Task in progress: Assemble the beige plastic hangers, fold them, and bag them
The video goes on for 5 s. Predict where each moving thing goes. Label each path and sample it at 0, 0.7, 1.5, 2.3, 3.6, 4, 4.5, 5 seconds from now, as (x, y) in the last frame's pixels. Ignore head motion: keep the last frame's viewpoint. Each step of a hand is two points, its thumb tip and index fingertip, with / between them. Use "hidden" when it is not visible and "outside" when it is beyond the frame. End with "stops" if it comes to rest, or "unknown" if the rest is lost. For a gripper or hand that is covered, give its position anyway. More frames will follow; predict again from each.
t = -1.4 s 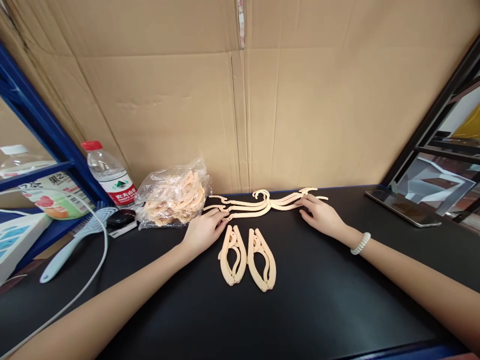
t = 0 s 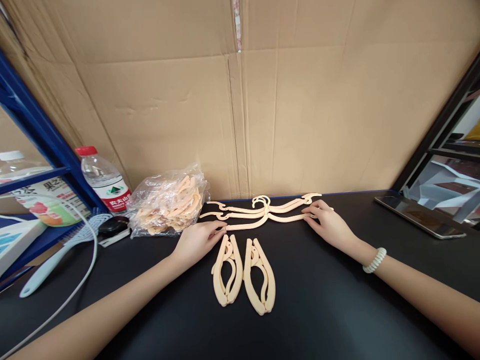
left hand: (224, 229)/(225, 227) (225, 228)/(225, 226) (227, 228)/(227, 225) (226, 229)/(225, 225) (221, 228)/(223, 222) (219, 226)/(224, 218) (213, 226)/(222, 220) (212, 224)/(218, 219)
right hand: (306, 215)/(302, 215) (305, 213)/(300, 213) (303, 213)/(300, 215) (302, 215)/(299, 216) (309, 213)/(307, 216) (315, 209)/(312, 211) (312, 210)/(305, 208) (309, 209)/(310, 201)

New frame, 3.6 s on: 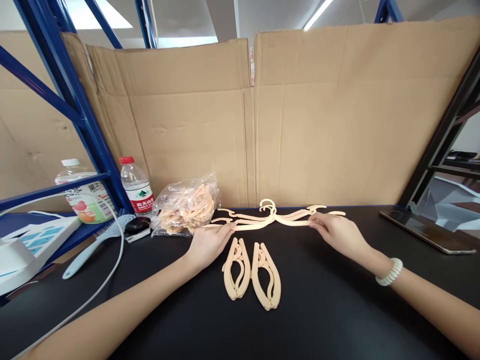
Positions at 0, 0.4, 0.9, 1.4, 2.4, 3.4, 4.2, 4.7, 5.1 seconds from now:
beige plastic folding hanger: (273, 220) (273, 217) (271, 227) (272, 223) (281, 253) (278, 261) (297, 288) (296, 267) (297, 268)
left hand: (232, 230)/(233, 226) (230, 227)/(235, 221) (226, 227)/(234, 221) (225, 224)/(231, 221) (249, 229)/(247, 227) (260, 240)/(256, 227) (270, 254)/(267, 236) (273, 307)/(272, 261) (270, 308)/(275, 265)
right hand: (314, 221)/(312, 225) (318, 216)/(316, 219) (315, 216)/(309, 215) (312, 215)/(313, 209) (297, 232)/(292, 223) (287, 262)/(275, 255) (281, 257)/(278, 239) (289, 244)/(284, 236) (298, 239)/(287, 231)

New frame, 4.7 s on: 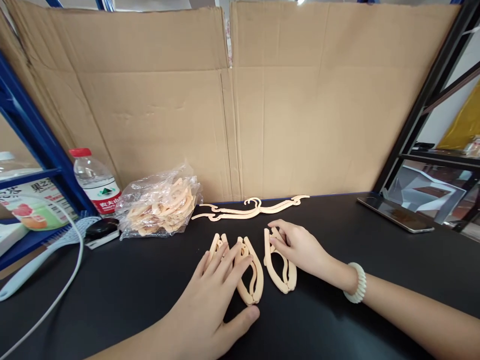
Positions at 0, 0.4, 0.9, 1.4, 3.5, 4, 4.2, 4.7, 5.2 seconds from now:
beige plastic folding hanger: (251, 271) (251, 271) (249, 256) stops
beige plastic folding hanger: (280, 261) (279, 263) (270, 259) (275, 256) stops
left hand: (254, 306)/(254, 257) (252, 307)/(257, 261) (250, 280)/(252, 245) (226, 245)/(233, 226) unknown
right hand: (272, 239)/(268, 231) (280, 233)/(270, 225) (259, 284)/(250, 240) (273, 240)/(264, 222) (276, 236)/(270, 235) (277, 236)/(271, 230) (278, 234)/(271, 226) (299, 213)/(289, 208) (292, 218)/(284, 207)

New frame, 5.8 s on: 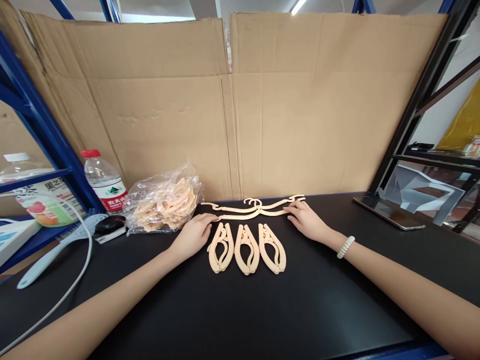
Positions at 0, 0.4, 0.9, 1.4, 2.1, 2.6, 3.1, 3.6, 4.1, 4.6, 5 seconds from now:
beige plastic folding hanger: (259, 213) (259, 212) (258, 213) (257, 208) (251, 197) (249, 201) (251, 204) (250, 202) (252, 204) (257, 208) (261, 244)
left hand: (210, 224)/(219, 220) (210, 224)/(220, 217) (215, 221)/(222, 215) (215, 219)/(221, 219) (213, 214)/(215, 212) (207, 214)/(213, 210) (208, 214)/(215, 211) (206, 213)/(214, 206) (211, 212)/(214, 205) (210, 205)/(206, 199) (228, 222)/(227, 213)
right hand: (289, 216)/(282, 211) (290, 215)/(284, 207) (288, 214)/(287, 215) (287, 212)/(289, 216) (283, 209)/(285, 213) (285, 210)/(284, 211) (289, 205)/(287, 206) (288, 206)/(289, 205) (288, 205)/(294, 203) (301, 194)/(299, 194) (288, 204)/(277, 209)

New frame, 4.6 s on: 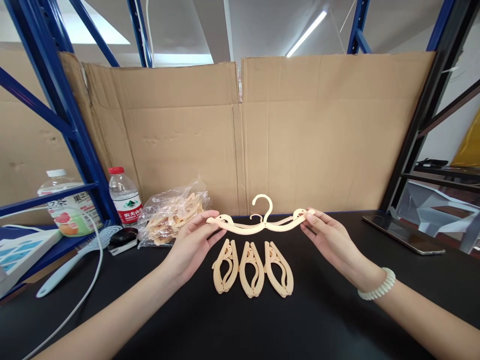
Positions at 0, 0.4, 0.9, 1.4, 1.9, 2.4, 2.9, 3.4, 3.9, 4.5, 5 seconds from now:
beige plastic folding hanger: (265, 225) (270, 263) (265, 262) (266, 261) (265, 265) (267, 276) (267, 284) (286, 285) (307, 260) (304, 267) (299, 257)
left hand: (221, 221)/(217, 214) (238, 238)/(236, 229) (244, 244)/(241, 231) (247, 245)/(244, 235) (249, 247)/(246, 237) (250, 251)/(249, 237) (253, 253)/(252, 245) (262, 260)/(260, 249) (233, 237)/(231, 228) (255, 291)/(259, 261) (269, 332)/(268, 269)
right hand: (308, 212)/(306, 212) (295, 222)/(284, 227) (275, 261)/(261, 246) (276, 259)/(265, 249) (274, 264)/(263, 259) (273, 281)/(259, 273) (269, 288)/(269, 296) (273, 261)/(278, 270) (294, 243)/(307, 251) (286, 271)/(278, 239) (272, 302)/(261, 256)

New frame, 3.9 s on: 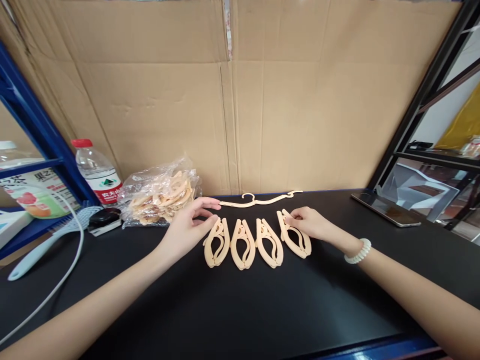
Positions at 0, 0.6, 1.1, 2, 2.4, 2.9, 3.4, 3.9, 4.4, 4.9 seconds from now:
beige plastic folding hanger: (217, 243) (219, 238) (215, 238) hidden hidden (213, 229) stops
beige plastic folding hanger: (242, 244) (243, 244) (239, 240) hidden hidden (236, 230) stops
beige plastic folding hanger: (269, 243) (269, 243) (264, 240) (260, 230) stops
beige plastic folding hanger: (295, 235) (292, 242) (288, 233) (279, 227) stops
left hand: (221, 216)/(219, 207) (244, 265)/(248, 238) (257, 300)/(257, 245) unknown
right hand: (283, 221)/(295, 227) (275, 246)/(268, 217) (260, 274)/(251, 234) (267, 249)/(267, 216) (263, 250)/(266, 216) (263, 247)/(266, 215) (264, 243)/(267, 214) (294, 197)/(288, 203) (294, 206)/(288, 205) (290, 202)/(285, 198)

